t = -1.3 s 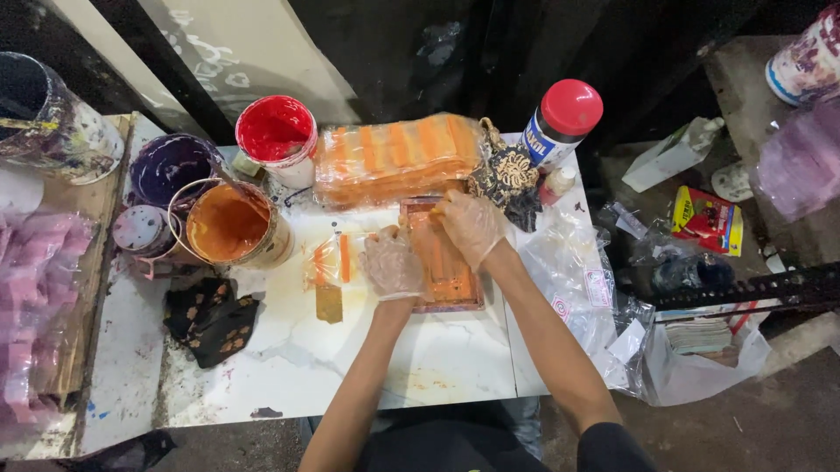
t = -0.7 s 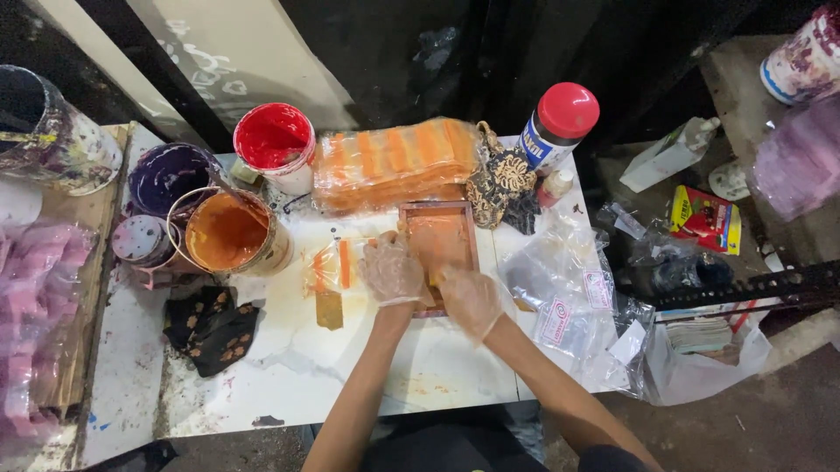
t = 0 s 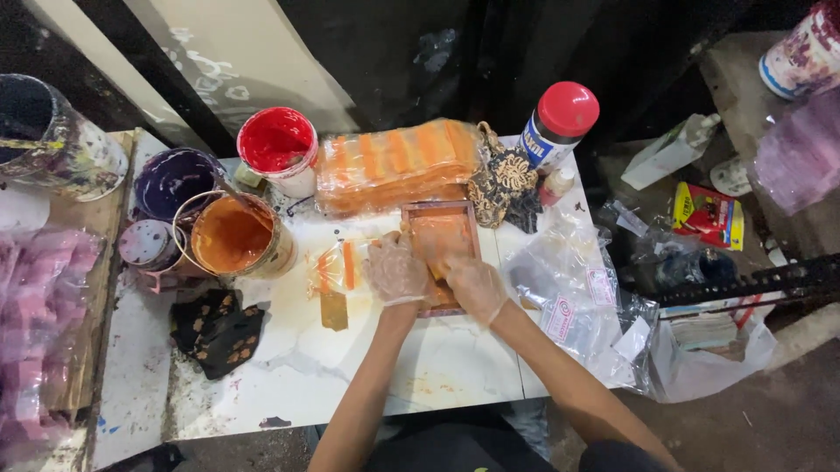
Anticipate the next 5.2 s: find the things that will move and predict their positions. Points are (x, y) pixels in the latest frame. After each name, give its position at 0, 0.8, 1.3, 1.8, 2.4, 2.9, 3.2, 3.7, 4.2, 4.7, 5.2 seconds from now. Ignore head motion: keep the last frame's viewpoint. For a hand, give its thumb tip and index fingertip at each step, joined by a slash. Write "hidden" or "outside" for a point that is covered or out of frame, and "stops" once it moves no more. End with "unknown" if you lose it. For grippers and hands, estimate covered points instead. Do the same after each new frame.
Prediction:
small yellow squeegee: (442, 266) (441, 256) (441, 235) (445, 286) (449, 229) (442, 285) (443, 227) (453, 284) (448, 250) (442, 225) (450, 273)
right hand: (446, 270)/(451, 283) (451, 260)/(452, 265) (425, 248)/(430, 245) (457, 284)/(455, 294) (448, 236)/(450, 233) (448, 286)/(449, 292) (426, 233)/(436, 242) (460, 283)/(456, 290) (457, 250)/(458, 256) (434, 233)/(431, 235) (459, 260)/(465, 272)

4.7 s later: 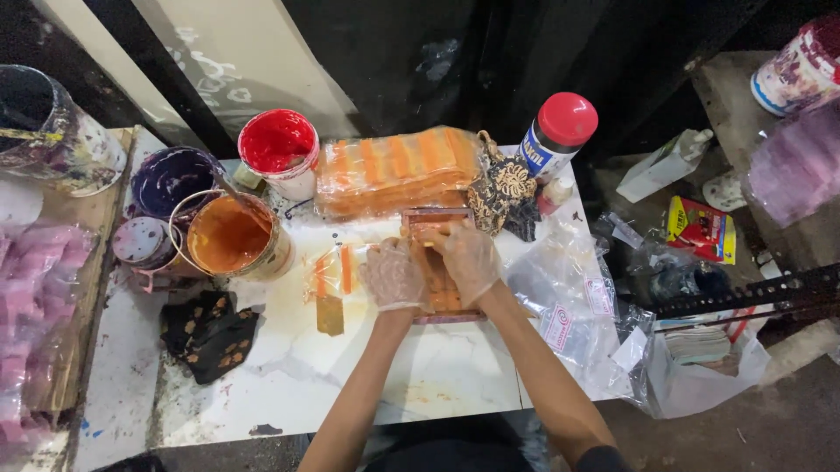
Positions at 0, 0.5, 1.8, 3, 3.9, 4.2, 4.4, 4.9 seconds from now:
wooden printing screen with orange ink: (441, 265) (440, 264) (443, 268) (444, 264) (436, 326) (442, 348) stops
small yellow squeegee: (441, 232) (448, 281) (443, 222) (449, 216) (390, 290) (390, 340) (390, 348) (390, 348)
clear plastic sheet with orange stripes: (353, 269) (353, 269) (353, 269) (353, 269) (353, 269) (353, 269) (353, 269) (365, 288)
left hand: (413, 251)/(408, 250) (407, 261)/(409, 248) (405, 265)/(411, 252) (361, 269)/(346, 248) (307, 251)/(296, 248) (289, 279)/(280, 286) (300, 274)/(287, 289) (310, 272)/(317, 277)
right hand: (433, 240)/(429, 243) (457, 268)/(462, 281) (445, 219)/(450, 224) (476, 262)/(480, 270) (453, 296)/(446, 288) (438, 312)/(441, 308) (440, 299)/(434, 293) (462, 253)/(460, 267)

